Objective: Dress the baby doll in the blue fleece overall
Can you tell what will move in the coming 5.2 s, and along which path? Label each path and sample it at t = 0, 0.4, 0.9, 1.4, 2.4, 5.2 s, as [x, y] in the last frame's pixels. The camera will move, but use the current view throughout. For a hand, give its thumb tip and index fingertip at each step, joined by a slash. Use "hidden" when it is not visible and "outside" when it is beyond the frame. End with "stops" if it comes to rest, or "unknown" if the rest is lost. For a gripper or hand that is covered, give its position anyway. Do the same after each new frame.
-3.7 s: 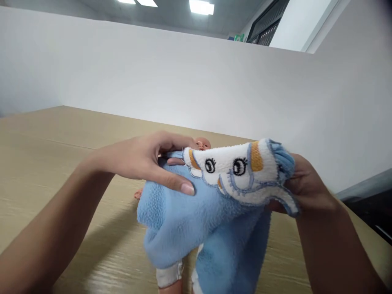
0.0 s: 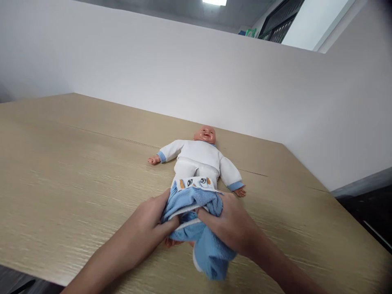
blue fleece overall: [197, 219] [188, 243] [188, 238] [191, 218] [203, 230] [216, 224]
left hand: [182, 214]/[187, 203] [173, 239]/[172, 232] [170, 233]/[177, 218] [171, 206]/[171, 191] [209, 202]/[194, 195] [209, 219]/[217, 209]
right hand: [200, 210]/[203, 217] [187, 237]/[184, 239] [186, 236]/[177, 210] [192, 215]/[187, 193] [219, 216]/[225, 208] [247, 223]/[230, 223]

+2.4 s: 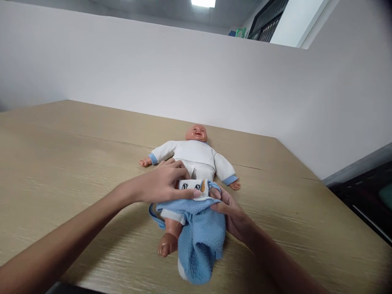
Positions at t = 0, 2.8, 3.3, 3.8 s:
blue fleece overall: [196, 220] [208, 214] [207, 210] [205, 205]
left hand: [199, 194]/[187, 189] [200, 209]/[209, 201] [200, 231]/[224, 209] [195, 224]/[216, 205]
right hand: [210, 206]/[218, 200] [235, 210]/[222, 213] [224, 192]/[214, 193] [232, 204]/[216, 196]

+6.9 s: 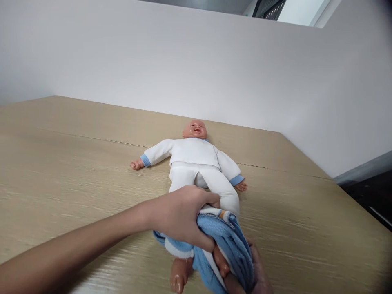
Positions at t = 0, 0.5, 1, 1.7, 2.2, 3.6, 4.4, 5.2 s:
blue fleece overall: [214, 238] [216, 230] [206, 221] [196, 216] [191, 205] stops
baby doll: [195, 169] [195, 172] [192, 172] [191, 172] [191, 173] [190, 180] stops
left hand: [213, 252]/[214, 223] [203, 250]/[213, 219] [210, 245]/[214, 219] [172, 228]/[173, 208] [171, 184]/[176, 182] [174, 162]/[170, 166] [174, 158]/[177, 165] [164, 170]/[168, 174]

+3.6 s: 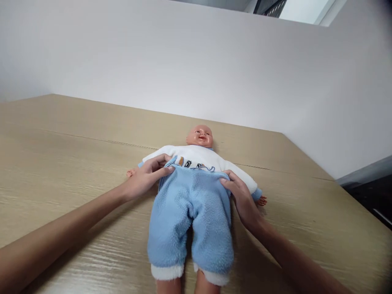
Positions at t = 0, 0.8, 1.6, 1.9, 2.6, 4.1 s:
blue fleece overall: [192, 208] [194, 206] [194, 209] [192, 212] [193, 210] [190, 196]
baby doll: [195, 184] [196, 181] [196, 184] [194, 185] [194, 184] [190, 174]
left hand: [178, 166]/[174, 169] [177, 161]/[180, 167] [167, 172]/[171, 177] [168, 170]/[168, 176] [166, 168]/[169, 170] [171, 159]/[171, 158]
right hand: [219, 177]/[219, 181] [225, 167]/[215, 171] [231, 179]/[219, 181] [227, 179]/[222, 181] [228, 178]/[221, 176] [220, 173]/[223, 182]

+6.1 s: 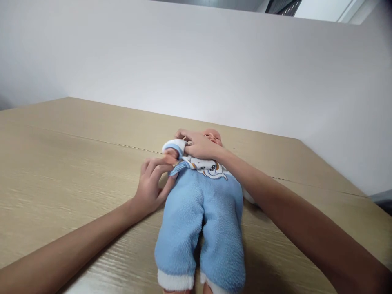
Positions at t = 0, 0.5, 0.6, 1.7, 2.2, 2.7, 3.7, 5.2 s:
left hand: [172, 173]/[174, 170] [163, 159]/[162, 160] [163, 158]/[161, 161] unknown
right hand: [185, 149]/[175, 143] [177, 148]/[174, 144] [176, 152]/[179, 153] [190, 150]/[195, 154] [192, 149]/[194, 152] [195, 150]/[201, 154] [198, 154]/[202, 158] [244, 172]/[237, 163]

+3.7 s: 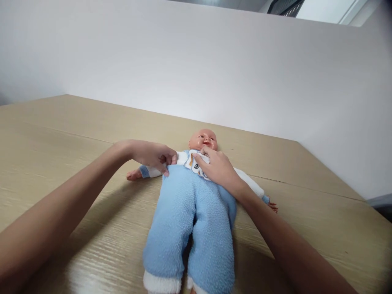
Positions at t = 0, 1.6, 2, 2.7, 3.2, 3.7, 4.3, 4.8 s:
left hand: [170, 178]/[172, 172] [245, 182]/[248, 178] [245, 171]/[243, 161] [232, 168]/[222, 171] [226, 160]/[221, 160] [221, 159]/[223, 156] [224, 161]/[224, 159] [238, 176]/[234, 174]
right hand: [194, 155]/[198, 159] [239, 175]/[232, 165] [232, 183]/[229, 184] unknown

